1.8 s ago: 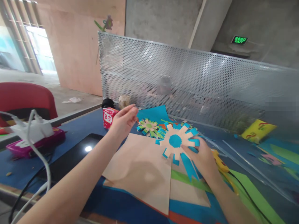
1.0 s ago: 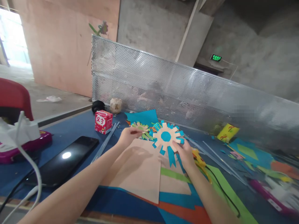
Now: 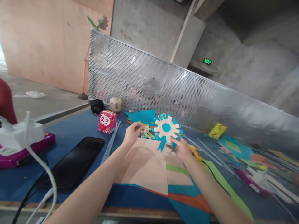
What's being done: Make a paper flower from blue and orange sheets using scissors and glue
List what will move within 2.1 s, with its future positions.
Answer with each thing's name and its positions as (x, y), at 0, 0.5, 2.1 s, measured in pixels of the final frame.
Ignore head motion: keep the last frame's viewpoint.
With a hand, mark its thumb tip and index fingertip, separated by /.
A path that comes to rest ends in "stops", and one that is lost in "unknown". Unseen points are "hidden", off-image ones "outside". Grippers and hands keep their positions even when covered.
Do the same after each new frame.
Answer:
blue and beige paper rosette: (166, 128) (157, 124) (160, 143)
left hand: (145, 127)/(143, 128) (150, 128)/(143, 120) (145, 127)/(144, 128)
right hand: (170, 138)/(172, 133) (159, 135)/(163, 129) (185, 159)/(189, 157)

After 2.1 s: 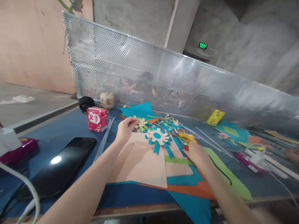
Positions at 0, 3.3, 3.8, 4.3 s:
left hand: (139, 121)/(138, 122) (141, 130)/(142, 131) (141, 128)/(139, 135) (141, 132)/(137, 139)

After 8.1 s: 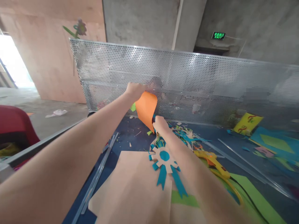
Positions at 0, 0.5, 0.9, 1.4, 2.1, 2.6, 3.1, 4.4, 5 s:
blue and beige paper rosette: (164, 156) (164, 156) (164, 156) (164, 156) (162, 157) (162, 159) (153, 171) (149, 185) (149, 185)
orange paper sheet: (146, 108) (144, 75) (194, 88) (167, 127) (131, 126) (131, 118) (131, 119) (133, 115) (136, 112)
red and yellow scissors: (218, 176) (218, 176) (218, 176) (218, 176) (218, 176) (218, 176) (218, 176) (215, 170) (190, 178)
blue paper sheet: (154, 119) (145, 129) (145, 129) (145, 129) (145, 129) hidden hidden hidden hidden
left hand: (138, 93)/(144, 90) (134, 53)/(134, 54) (158, 83)/(174, 72) (142, 123)/(149, 125) (122, 130)/(122, 127) (115, 131)/(114, 127) (117, 131)/(116, 127) (117, 131)/(116, 128) (120, 130)/(118, 127)
right hand: (151, 122)/(154, 121) (145, 115)/(144, 123) (208, 92)/(194, 91) (188, 133)/(193, 116) (172, 147)/(172, 144) (180, 147)/(178, 138) (173, 150)/(169, 144) (217, 178)/(219, 176) (184, 174)/(185, 177)

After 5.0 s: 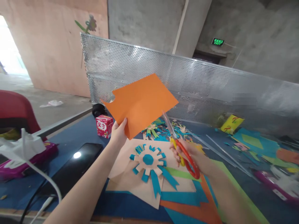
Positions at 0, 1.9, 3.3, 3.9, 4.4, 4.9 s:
orange paper sheet: (142, 104) (165, 127) (153, 117) (151, 127) (161, 129) (141, 108)
red and yellow scissors: (179, 148) (196, 136) (195, 136) (202, 134) (195, 136) (177, 144)
left hand: (127, 118)/(126, 115) (142, 131)/(146, 128) (139, 126)/(140, 122) (104, 118)/(124, 114) (147, 129)/(148, 125) (124, 116)/(125, 110)
right hand: (175, 146)/(175, 151) (181, 136)/(187, 138) (177, 138)/(179, 140) (182, 135)/(188, 133) (176, 137)/(178, 135) (179, 154)/(176, 149)

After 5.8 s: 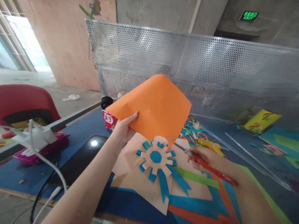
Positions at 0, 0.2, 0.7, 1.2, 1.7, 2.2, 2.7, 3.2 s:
orange paper sheet: (154, 106) (153, 106) (154, 109) (152, 109) (152, 110) (157, 112) (158, 108) (138, 106)
red and yellow scissors: (194, 156) (194, 157) (194, 157) (193, 156) (192, 156) (192, 156) (191, 154) (180, 153)
left hand: (138, 113)/(135, 104) (137, 113)/(135, 104) (138, 114)/(136, 105) (138, 114)/(136, 105) (140, 115)/(138, 106) (142, 116)/(140, 107) (141, 114)/(140, 107) (137, 108)/(134, 99)
right hand: (190, 161)/(188, 159) (190, 163)/(188, 161) (190, 163)/(195, 164) (189, 162)/(197, 164) (189, 162)/(194, 164) (191, 162)/(195, 165) (188, 158)/(191, 163) (175, 159)/(179, 159)

